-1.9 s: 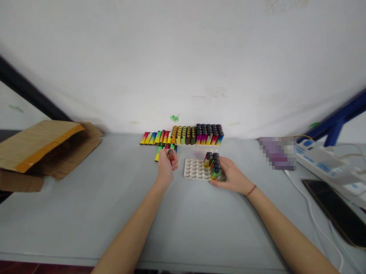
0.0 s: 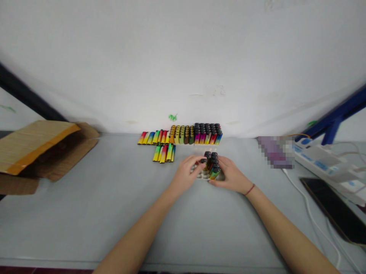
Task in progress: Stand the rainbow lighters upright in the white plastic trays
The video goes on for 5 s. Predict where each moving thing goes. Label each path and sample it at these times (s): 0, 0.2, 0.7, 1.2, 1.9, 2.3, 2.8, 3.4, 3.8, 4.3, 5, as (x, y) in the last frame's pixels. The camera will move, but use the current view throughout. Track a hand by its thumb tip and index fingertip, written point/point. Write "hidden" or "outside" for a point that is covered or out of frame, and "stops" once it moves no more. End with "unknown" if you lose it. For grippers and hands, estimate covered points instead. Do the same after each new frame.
green rainbow lighter: (156, 154) (156, 154) (156, 154) (156, 154) (156, 152) (150, 149) (173, 152) (178, 158) (178, 158) (186, 159) (198, 161)
left hand: (205, 164)/(207, 160) (205, 165)/(207, 161) (205, 165)/(208, 161) (201, 165)/(210, 159) (156, 153)/(155, 155) (153, 150)/(153, 149) (169, 142)/(175, 154) (174, 146)/(177, 163) (174, 146)/(179, 163) unknown

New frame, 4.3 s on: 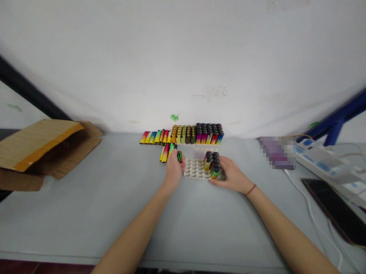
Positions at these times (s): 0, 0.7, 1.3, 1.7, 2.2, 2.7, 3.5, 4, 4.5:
green rainbow lighter: (188, 159) (200, 160) (206, 166) stops
red rainbow lighter: (165, 154) (165, 154) (165, 154) (165, 154) (165, 154) (165, 154) (161, 152) (161, 144) (174, 155)

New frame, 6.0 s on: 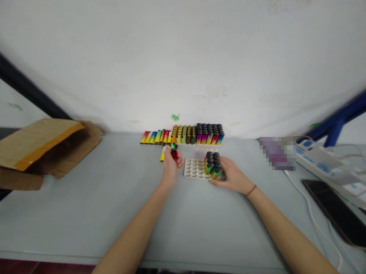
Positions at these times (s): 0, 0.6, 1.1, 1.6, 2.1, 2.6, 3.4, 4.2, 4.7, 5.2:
red rainbow lighter: (174, 155) (205, 166) (206, 170) (207, 171) stops
brown-yellow rainbow lighter: (162, 155) (162, 155) (162, 155) (162, 155) (162, 155) (163, 153) (161, 144) (177, 156) stops
left hand: (170, 144)/(178, 157) (208, 166)/(210, 163) (210, 172)/(211, 167) (211, 175)/(210, 171) (207, 172)/(211, 169) (164, 147)/(161, 148) (164, 142)/(166, 141) (176, 150)/(180, 159) (174, 151)/(180, 159) (176, 148)/(181, 159)

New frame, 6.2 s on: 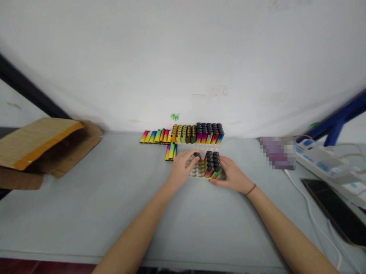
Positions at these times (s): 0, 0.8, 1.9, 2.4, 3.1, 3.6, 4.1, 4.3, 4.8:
green rainbow lighter: (171, 152) (171, 152) (171, 148) (182, 149) (180, 158) (176, 156) (176, 156) (178, 157) (194, 155)
left hand: (198, 158)/(201, 153) (195, 159)/(201, 152) (171, 149)/(172, 150) (184, 146)/(183, 148) (179, 149)/(182, 161) (172, 146)/(177, 160) (173, 147)/(177, 160) (175, 144)/(181, 158) (195, 155)/(196, 151)

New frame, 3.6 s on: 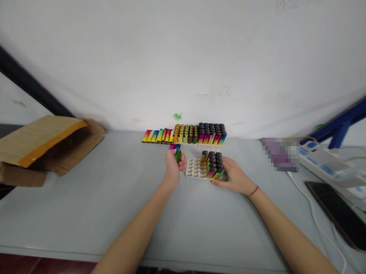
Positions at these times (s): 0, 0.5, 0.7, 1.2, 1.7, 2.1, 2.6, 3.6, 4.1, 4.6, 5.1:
green rainbow lighter: (178, 156) (179, 156) (180, 156) (197, 155) (201, 160) (203, 161) stops
magenta rainbow lighter: (171, 148) (171, 148) (171, 148) (171, 148) (171, 148) (171, 148) (170, 152) (164, 144) (164, 149) stops
left hand: (175, 145)/(180, 160) (176, 147)/(180, 160) (177, 144)/(183, 157) (198, 155)/(199, 151) (202, 159)/(204, 154) (202, 161)/(205, 154) (174, 147)/(175, 145) (168, 144)/(164, 142) (161, 139)/(165, 151) stops

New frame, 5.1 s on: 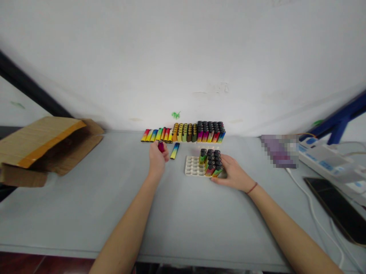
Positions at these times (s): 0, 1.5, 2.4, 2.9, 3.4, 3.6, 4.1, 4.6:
magenta rainbow lighter: (161, 147) (198, 160) (203, 162) stops
left hand: (158, 140)/(163, 149) (201, 162)/(202, 157) (190, 154)/(195, 149) (179, 154)/(179, 150) (179, 144)/(176, 142) (173, 139)/(178, 146) (169, 139)/(177, 154) (168, 142)/(173, 155)

